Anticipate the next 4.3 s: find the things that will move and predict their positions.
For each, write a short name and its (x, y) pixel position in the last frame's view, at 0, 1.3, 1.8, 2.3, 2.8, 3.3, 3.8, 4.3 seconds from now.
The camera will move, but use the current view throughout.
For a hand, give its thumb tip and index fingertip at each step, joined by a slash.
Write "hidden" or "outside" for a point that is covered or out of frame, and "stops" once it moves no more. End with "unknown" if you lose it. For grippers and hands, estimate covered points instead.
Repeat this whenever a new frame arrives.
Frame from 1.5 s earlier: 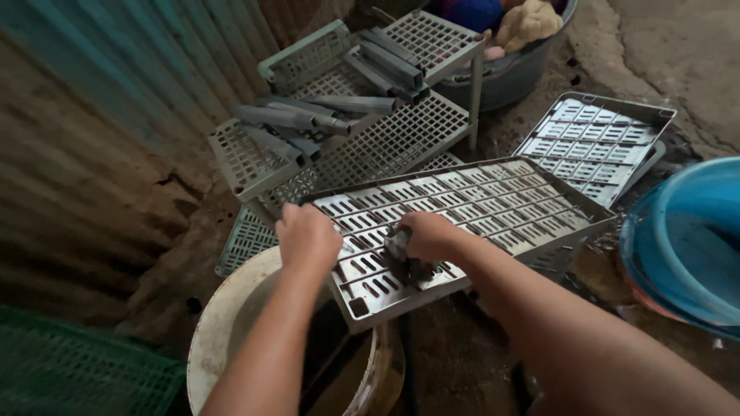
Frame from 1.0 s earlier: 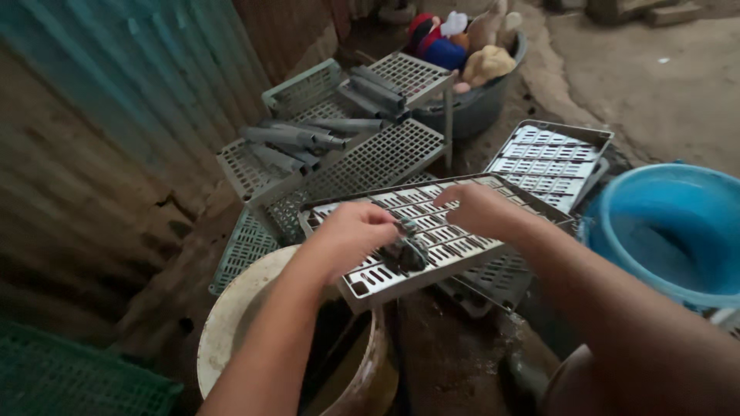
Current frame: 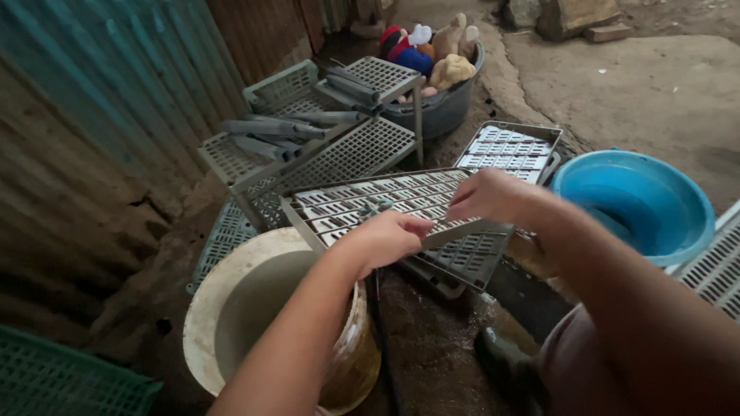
grey slotted plastic shelf tray: (402, 208) (402, 208) (407, 205) (406, 194) (465, 204) (488, 239) (454, 238) (456, 240)
wet blue-grey cleaning rag: (373, 210) (373, 210) (379, 207) (415, 184) (453, 191) (357, 202) (314, 214) (300, 217)
left hand: (424, 245)/(437, 229) (325, 220)/(312, 215) (322, 228)/(324, 230) (304, 231)/(305, 225) (321, 236)/(333, 238) (316, 233)/(333, 248) (315, 238)/(320, 233) (317, 234)/(322, 232)
right hand: (457, 218)/(456, 213) (426, 207)/(426, 196) (373, 236)/(381, 208) (414, 210)/(418, 191) (439, 193)/(445, 192) (366, 223)/(369, 204) (359, 243)/(342, 228) (341, 243)/(334, 225)

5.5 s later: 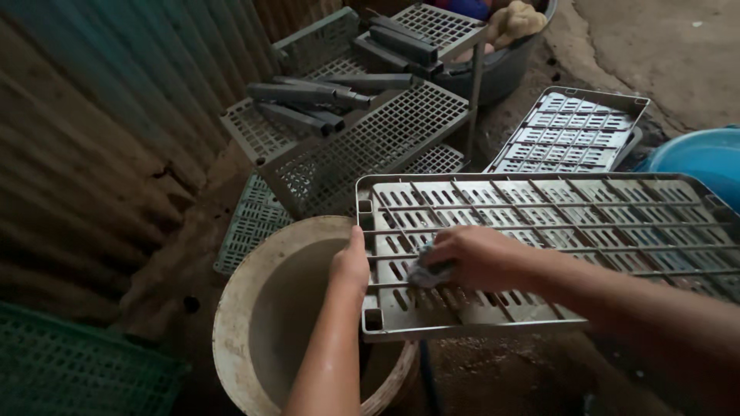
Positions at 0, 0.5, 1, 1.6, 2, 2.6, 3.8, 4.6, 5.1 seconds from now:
wet blue-grey cleaning rag: (427, 270) (428, 295) (426, 268) (404, 295) (410, 297) (406, 297) (462, 292) (431, 267) (430, 270)
left hand: (356, 225)/(363, 249) (356, 226)/(362, 255) (354, 228)/(361, 257) (357, 224)/(361, 254) (356, 226)/(359, 244) (357, 226)/(361, 239) (362, 223)/(365, 235) stops
right hand: (427, 277)/(409, 269) (436, 333)/(429, 326) (393, 303)/(379, 294) (408, 295)/(395, 293) (401, 320)/(396, 318) (397, 310)/(400, 314) (461, 299)/(447, 292) (442, 260)/(426, 253) (442, 273)/(423, 259)

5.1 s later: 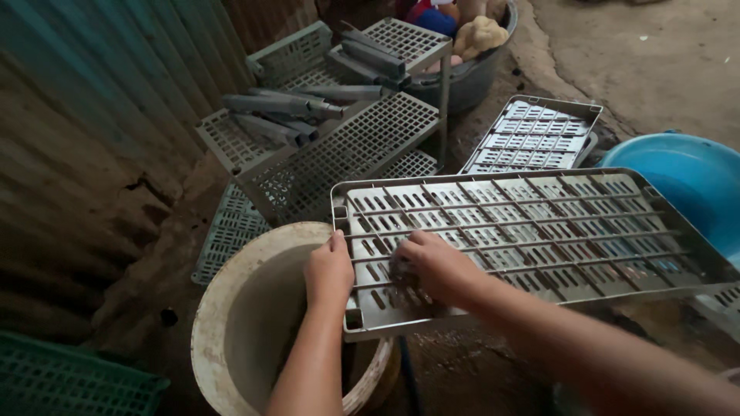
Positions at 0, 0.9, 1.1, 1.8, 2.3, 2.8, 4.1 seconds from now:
wet blue-grey cleaning rag: (404, 270) (416, 253) (392, 240) (377, 226) (395, 205) (406, 231) (381, 213)
left hand: (339, 228)/(343, 237) (340, 228)/(338, 230) (365, 240)/(348, 224) (373, 250)/(320, 222) (372, 251)/(331, 215) (371, 251)/(321, 218) (378, 235)/(327, 212)
right hand: (414, 273)/(396, 260) (424, 257)/(409, 240) (389, 240)/(399, 229) (379, 226)/(368, 212) (385, 206)/(384, 197) (401, 230)/(396, 226) (373, 192)/(366, 192)

